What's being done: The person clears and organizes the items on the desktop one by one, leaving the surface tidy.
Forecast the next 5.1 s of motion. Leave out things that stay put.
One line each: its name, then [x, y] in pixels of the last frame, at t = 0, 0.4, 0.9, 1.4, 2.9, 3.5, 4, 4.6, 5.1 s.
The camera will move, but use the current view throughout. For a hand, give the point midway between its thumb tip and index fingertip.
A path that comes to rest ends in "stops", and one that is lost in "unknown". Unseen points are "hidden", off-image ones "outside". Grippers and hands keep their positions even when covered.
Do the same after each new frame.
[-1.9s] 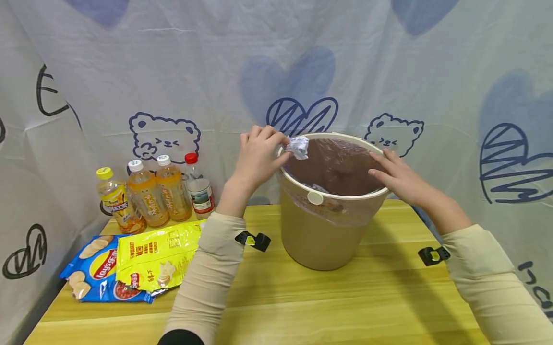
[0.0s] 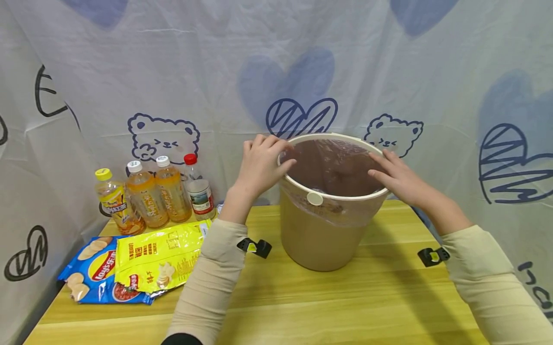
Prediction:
crumpled white paper ball: [228, 211] [228, 211] [228, 211] [228, 211] [230, 209] [236, 209] [239, 210] stops
left hand: [291, 157] [279, 159] [262, 166] [248, 182] [233, 205] [237, 209] [239, 210] stops

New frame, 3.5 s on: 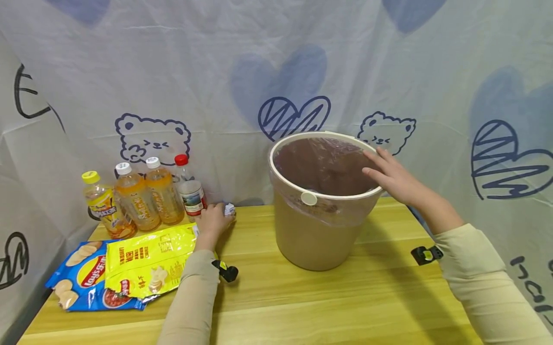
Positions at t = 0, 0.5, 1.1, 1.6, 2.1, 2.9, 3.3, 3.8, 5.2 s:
crumpled white paper ball: [229, 210] [233, 211] [235, 212] [236, 210] [236, 204] [235, 189] [236, 177] [241, 163] [276, 147]
left hand: [231, 210] [233, 211] [236, 210] [236, 209] [237, 204] [235, 189] [237, 178] [241, 165] [274, 150]

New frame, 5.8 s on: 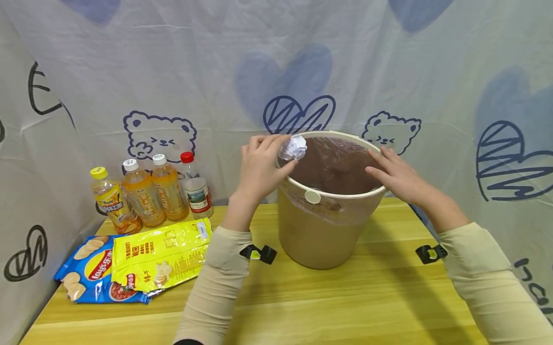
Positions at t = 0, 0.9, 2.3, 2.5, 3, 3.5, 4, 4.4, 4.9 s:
crumpled white paper ball: [295, 148] [308, 150] hidden hidden hidden hidden hidden hidden hidden
left hand: [291, 151] [304, 151] [297, 153] [292, 156] [274, 164] [255, 180] [236, 202] [219, 218] [195, 231]

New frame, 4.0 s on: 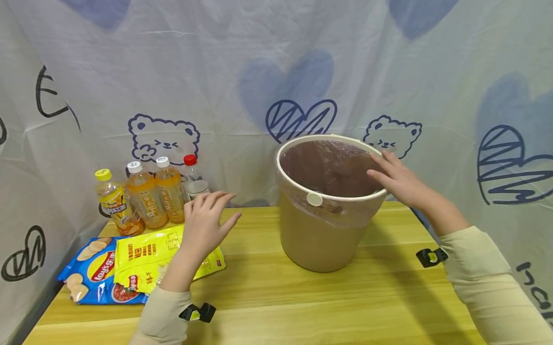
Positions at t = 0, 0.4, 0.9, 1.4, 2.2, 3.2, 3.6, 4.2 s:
yellow snack bag: [167, 258] [167, 258] [167, 258] [167, 258] [167, 258] [168, 256] [167, 254] [168, 244]
left hand: [238, 204] [221, 219] [198, 233] [173, 250] [170, 261] [176, 272] [176, 272] [174, 259]

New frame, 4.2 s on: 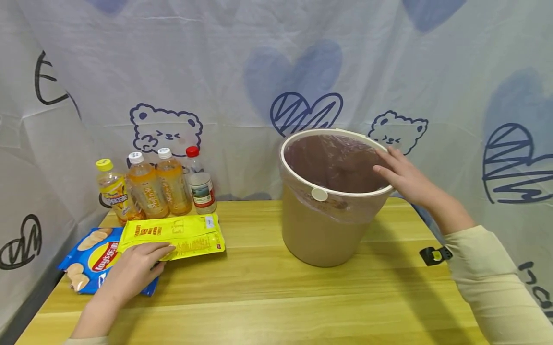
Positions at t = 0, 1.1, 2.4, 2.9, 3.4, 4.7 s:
yellow snack bag: [171, 238] [172, 222] [186, 203] [190, 191] [197, 172] [236, 135]
left hand: [176, 251] [175, 222] [184, 196] [186, 182] [193, 164] [228, 127]

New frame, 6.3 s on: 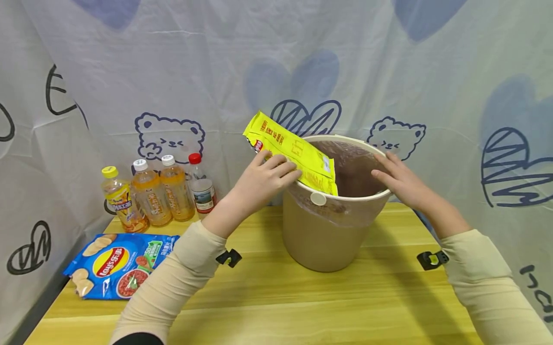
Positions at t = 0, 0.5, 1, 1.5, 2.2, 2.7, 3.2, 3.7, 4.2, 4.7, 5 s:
yellow snack bag: [294, 153] [311, 168] [312, 178] stops
left hand: [290, 173] [292, 174] [288, 175] [277, 183] [247, 206] [218, 215] [182, 232] [144, 252] [117, 278] [115, 285] [120, 285]

